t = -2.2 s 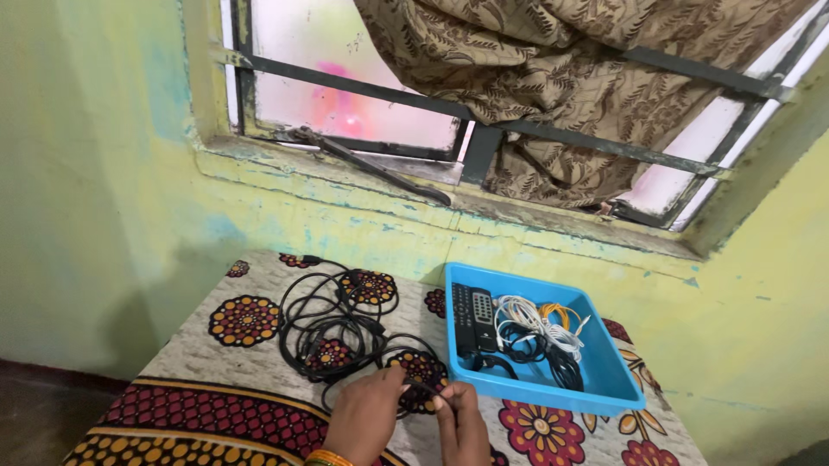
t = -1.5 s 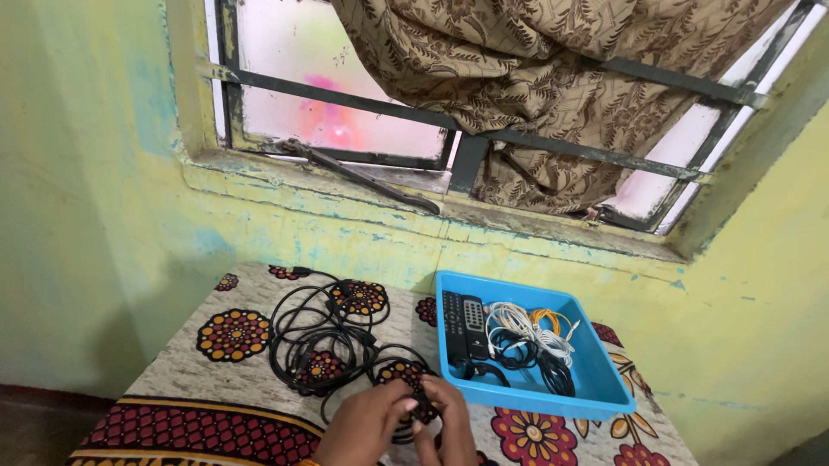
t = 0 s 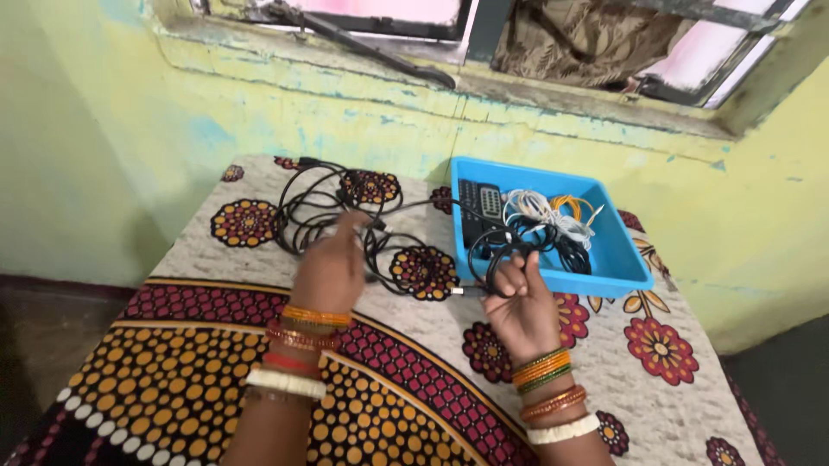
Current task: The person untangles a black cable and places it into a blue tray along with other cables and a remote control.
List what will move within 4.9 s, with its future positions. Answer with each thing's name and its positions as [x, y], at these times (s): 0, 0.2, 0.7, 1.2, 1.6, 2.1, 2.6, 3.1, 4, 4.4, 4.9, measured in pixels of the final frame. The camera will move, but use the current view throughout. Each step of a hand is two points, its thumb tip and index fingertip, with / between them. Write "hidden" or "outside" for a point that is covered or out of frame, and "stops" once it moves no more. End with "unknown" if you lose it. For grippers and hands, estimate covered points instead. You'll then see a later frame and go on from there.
black HDMI cable: [490, 259] [482, 259] [464, 270] [473, 263] [470, 256] [430, 272] [432, 306] [472, 274] [455, 279] [343, 229] [417, 254]
left hand: [356, 248]/[359, 226] [418, 308]/[404, 268] [404, 249]/[412, 227] [439, 296]/[439, 276] [459, 282]/[447, 275] [416, 252]/[419, 264] [429, 273]/[433, 276] [427, 282]/[430, 279] [439, 273]/[444, 284] [324, 229]/[340, 235] [398, 245]/[410, 260]
right hand: [539, 252]/[520, 263] [530, 252]/[513, 265] [500, 256]/[482, 277] [513, 259]/[496, 269] [498, 271]/[475, 274] [446, 282]/[434, 274] [454, 277]/[443, 297] [507, 255]/[489, 271] [481, 264]/[467, 279] [439, 282]/[419, 301] [457, 267]/[451, 268]

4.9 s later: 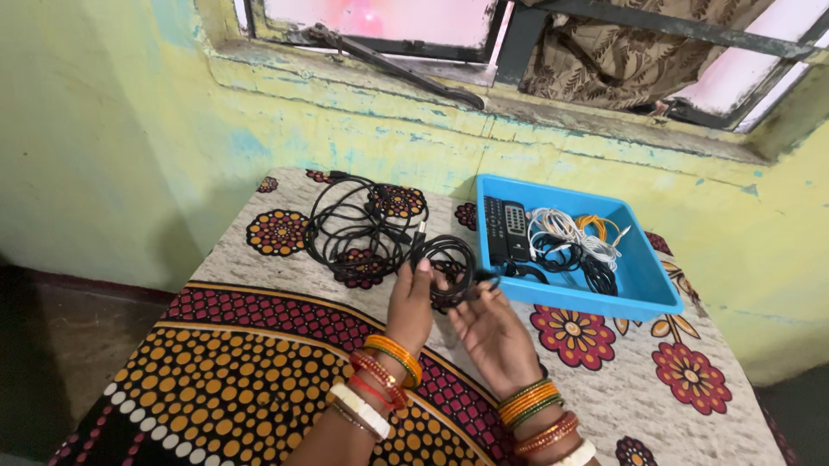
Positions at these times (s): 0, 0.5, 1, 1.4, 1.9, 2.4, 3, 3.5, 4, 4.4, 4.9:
black HDMI cable: [443, 269] [471, 293] [465, 306] [425, 260] [432, 268] [486, 289] [478, 302] [422, 273] [433, 288] [433, 289] [460, 303]
left hand: [425, 260]/[436, 275] [459, 286]/[467, 286] [467, 290]/[468, 304] [397, 246]/[404, 259] [407, 254]/[410, 266] [461, 283]/[467, 284] [458, 281]/[471, 301] [392, 249]/[406, 264] [415, 259]/[427, 281] [416, 260]/[427, 281] [448, 272]/[455, 297]
right hand: [484, 284]/[477, 285] [504, 283]/[484, 290] [482, 286]/[471, 294] [529, 280]/[513, 274] [537, 273]/[511, 271] [510, 281]/[500, 288] [493, 283]/[482, 291] [522, 280]/[499, 281] [488, 293]/[470, 321] [471, 307]/[458, 339] [467, 302]/[473, 303]

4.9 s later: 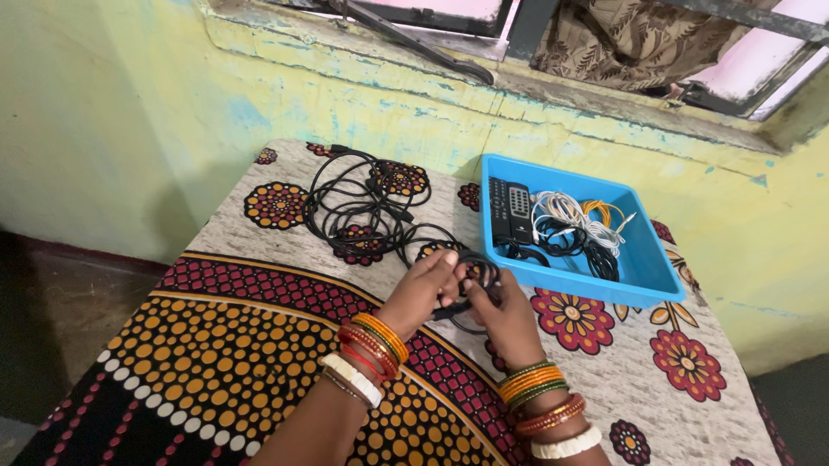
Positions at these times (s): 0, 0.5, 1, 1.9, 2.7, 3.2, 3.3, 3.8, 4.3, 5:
black HDMI cable: [464, 286] [463, 286] [481, 331] [429, 262] [438, 260] [455, 241] [461, 249] [454, 280] [457, 273] [457, 280]
left hand: [452, 254]/[458, 279] [438, 247]/[445, 273] [482, 301]/[480, 330] [387, 226]/[426, 243] [408, 239]/[429, 238] [442, 255]/[440, 246] [448, 257]/[449, 252] [428, 239]/[451, 269] [434, 236]/[441, 263] [442, 243]/[435, 270]
right hand: [470, 285]/[476, 286] [507, 272]/[482, 259] [523, 267]/[524, 261] [458, 310]/[455, 297] [468, 292]/[469, 280] [493, 274]/[474, 271] [489, 273]/[469, 272] [482, 279]/[461, 275] [512, 267]/[493, 271] [526, 264]/[509, 268]

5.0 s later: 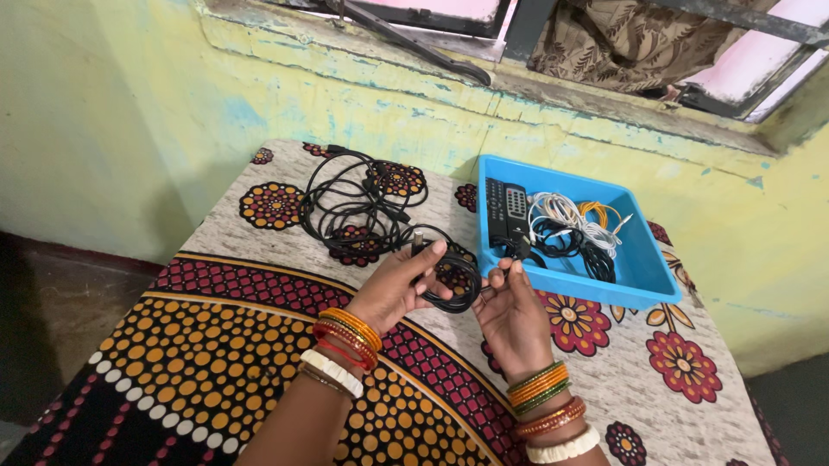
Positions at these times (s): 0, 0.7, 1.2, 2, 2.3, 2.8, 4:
black HDMI cable: [451, 281] [429, 278] [433, 286] [441, 295] [445, 293] [449, 288] [554, 239]
left hand: [436, 243]/[429, 270] [423, 236]/[422, 265] [448, 255]/[433, 279] [455, 267]/[431, 285] [462, 272]/[450, 284] [462, 267]/[447, 263] [472, 268]/[461, 247]
right hand: [520, 265]/[503, 268] [500, 270]/[470, 285] [453, 290]/[456, 305] [459, 294]/[463, 284] [470, 286]/[480, 266] [472, 282]/[456, 264] [571, 224]/[566, 214]

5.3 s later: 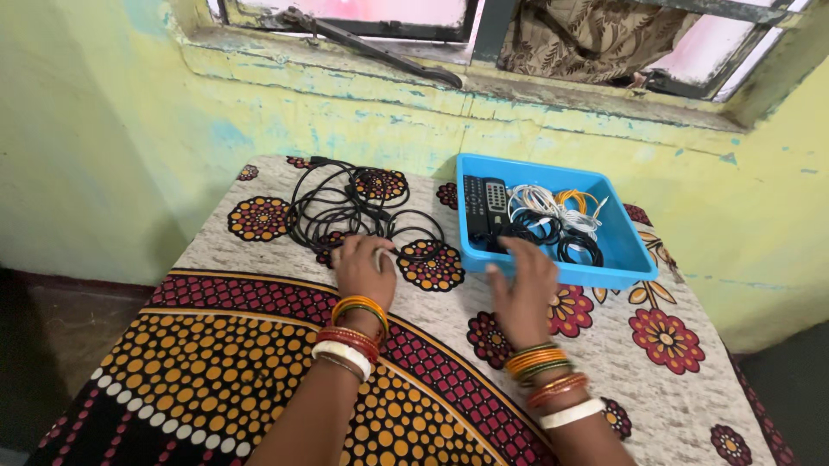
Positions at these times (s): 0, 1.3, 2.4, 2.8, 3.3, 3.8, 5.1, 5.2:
tangled bunch of black cables: [345, 216] [356, 228] [349, 220] [357, 239] [369, 250] [379, 259] [365, 254] [366, 252]
left hand: [386, 256]/[391, 248] [358, 257]/[353, 244] [351, 259]/[337, 231] [326, 247]/[319, 221] [338, 244]/[342, 223] [359, 234]/[357, 217] [309, 221]/[322, 230] [296, 222]/[308, 232]
right hand: [489, 267]/[504, 240] [462, 316]/[479, 325] [390, 246]/[383, 223] [405, 261]/[413, 256] [428, 270]/[434, 235] [437, 274]/[437, 263] [540, 242]/[523, 247] [543, 242]/[524, 247]

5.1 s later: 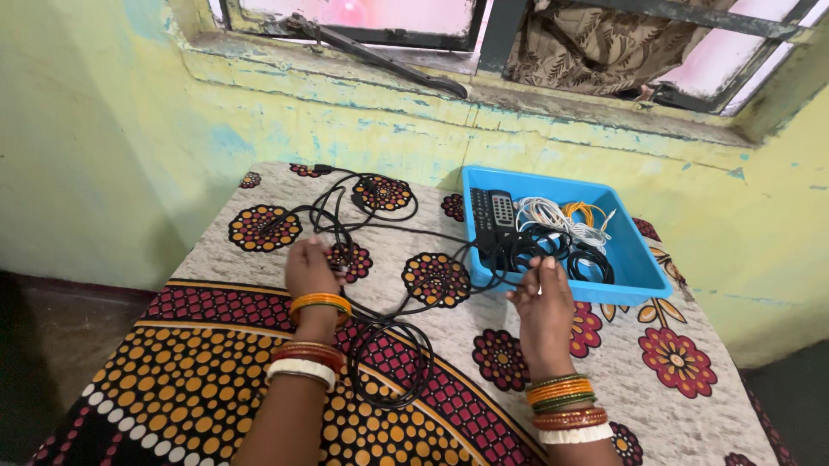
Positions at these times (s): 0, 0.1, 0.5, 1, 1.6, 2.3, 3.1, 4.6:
tangled bunch of black cables: [368, 269] [369, 267] [363, 260] [367, 264] [377, 276] [379, 282] [376, 286] [370, 269]
left hand: [311, 234]/[324, 244] [297, 236]/[310, 246] [433, 265]/[421, 248] [410, 262]/[416, 247] [371, 245]/[372, 239] [359, 234]/[360, 245] [346, 250]/[350, 248] [433, 271]/[436, 291]
right hand: [550, 261]/[531, 266] [553, 261]/[533, 265] [520, 264]/[501, 266] [503, 270]/[483, 262] [450, 300]/[442, 276] [466, 282]/[468, 266] [475, 281]/[454, 286] [489, 274]/[492, 253]

